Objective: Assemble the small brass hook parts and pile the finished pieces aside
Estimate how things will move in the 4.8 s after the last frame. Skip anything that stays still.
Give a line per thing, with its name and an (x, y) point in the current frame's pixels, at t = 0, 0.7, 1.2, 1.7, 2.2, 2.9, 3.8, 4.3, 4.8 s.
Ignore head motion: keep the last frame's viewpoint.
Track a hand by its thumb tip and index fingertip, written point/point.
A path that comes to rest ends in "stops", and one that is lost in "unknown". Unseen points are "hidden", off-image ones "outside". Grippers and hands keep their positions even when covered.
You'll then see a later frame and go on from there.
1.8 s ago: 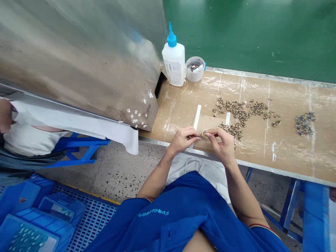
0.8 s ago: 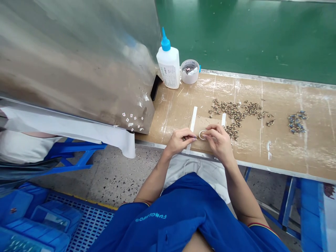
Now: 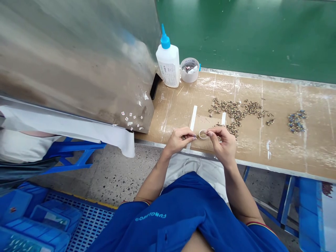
right hand: (208, 131)/(206, 134) (202, 133)/(201, 136) (201, 133)/(200, 137) (201, 133)/(199, 137) (201, 132)/(200, 136) (209, 131)/(208, 134) (206, 131)/(205, 134) stops

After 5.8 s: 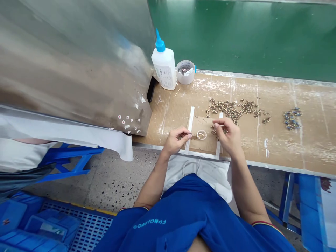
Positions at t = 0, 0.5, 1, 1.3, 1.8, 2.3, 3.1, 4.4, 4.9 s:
small metal hook part: (192, 134) (191, 135) (192, 137) (195, 140) (196, 143) (199, 146) (196, 146) stops
small brass bead fitting: hidden hidden hidden hidden (217, 113) (206, 145) (199, 146) stops
left hand: (192, 136)/(190, 137) (192, 136)/(190, 136) (192, 138)/(190, 138) (194, 143)/(192, 144) (195, 146)/(194, 147) (199, 148)/(195, 150) (199, 148)/(194, 151) (198, 145)/(195, 149) (195, 144)/(193, 150)
right hand: (214, 124)/(211, 124) (205, 116)/(206, 115) (213, 113)/(211, 114) (219, 114)/(216, 114) (221, 115)/(216, 114) (205, 148)/(204, 147) (200, 148)/(199, 151) (199, 145)/(198, 146) (198, 146)/(197, 150)

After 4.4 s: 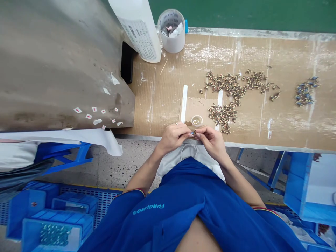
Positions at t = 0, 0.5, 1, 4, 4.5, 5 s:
small brass bead fitting: (194, 132) (192, 133) (194, 131) (309, 103) stops
right hand: (195, 133)/(194, 134) (193, 133)/(193, 137) (194, 132)/(192, 133) (311, 102)/(302, 103) (309, 105)/(303, 105) (305, 108)/(305, 107)

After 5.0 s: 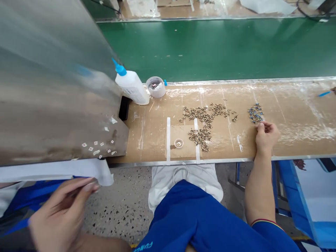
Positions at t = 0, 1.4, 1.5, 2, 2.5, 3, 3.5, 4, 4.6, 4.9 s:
left hand: (108, 175)/(106, 175) (172, 146)/(169, 147) (174, 148)/(170, 150) (173, 153)/(175, 152) (172, 152)/(173, 150) (173, 150)/(174, 150) stops

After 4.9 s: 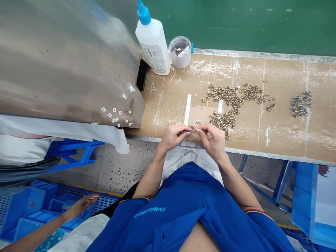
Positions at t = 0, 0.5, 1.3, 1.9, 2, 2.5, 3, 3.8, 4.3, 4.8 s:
short glue applicator stick: (194, 130) (194, 129) (199, 125) stops
small metal hook part: (192, 130) (192, 131) (192, 129) (191, 128) (191, 128) (190, 127) (193, 135) (196, 138) (194, 139) (193, 139)
small brass bead fitting: (203, 101) (203, 101) (203, 101) (203, 101) (202, 99) (211, 95) (207, 137) (198, 137) (195, 140) (195, 139)
left hand: (192, 133)/(192, 133) (191, 133)/(193, 132) (191, 131)/(192, 131) (189, 130)/(191, 130) (189, 130)/(190, 129) (188, 129)/(189, 129) (192, 138)/(193, 138) (196, 139)/(195, 142) (195, 140)/(192, 144) (194, 140)/(192, 144)
right hand: (196, 129)/(194, 132) (196, 128)/(194, 132) (203, 125)/(200, 127) (208, 103)/(205, 102) (204, 102)/(201, 101) (212, 99)/(209, 100) (208, 139)/(205, 137) (198, 139)/(198, 139) (195, 141)/(197, 144) (194, 141)/(196, 143)

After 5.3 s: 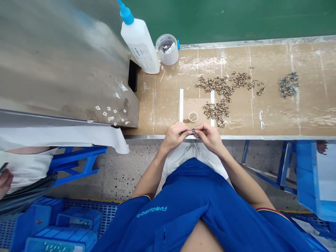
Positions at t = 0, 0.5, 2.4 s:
left hand: (193, 131)/(191, 135) (188, 132)/(185, 140) (186, 133)/(184, 136)

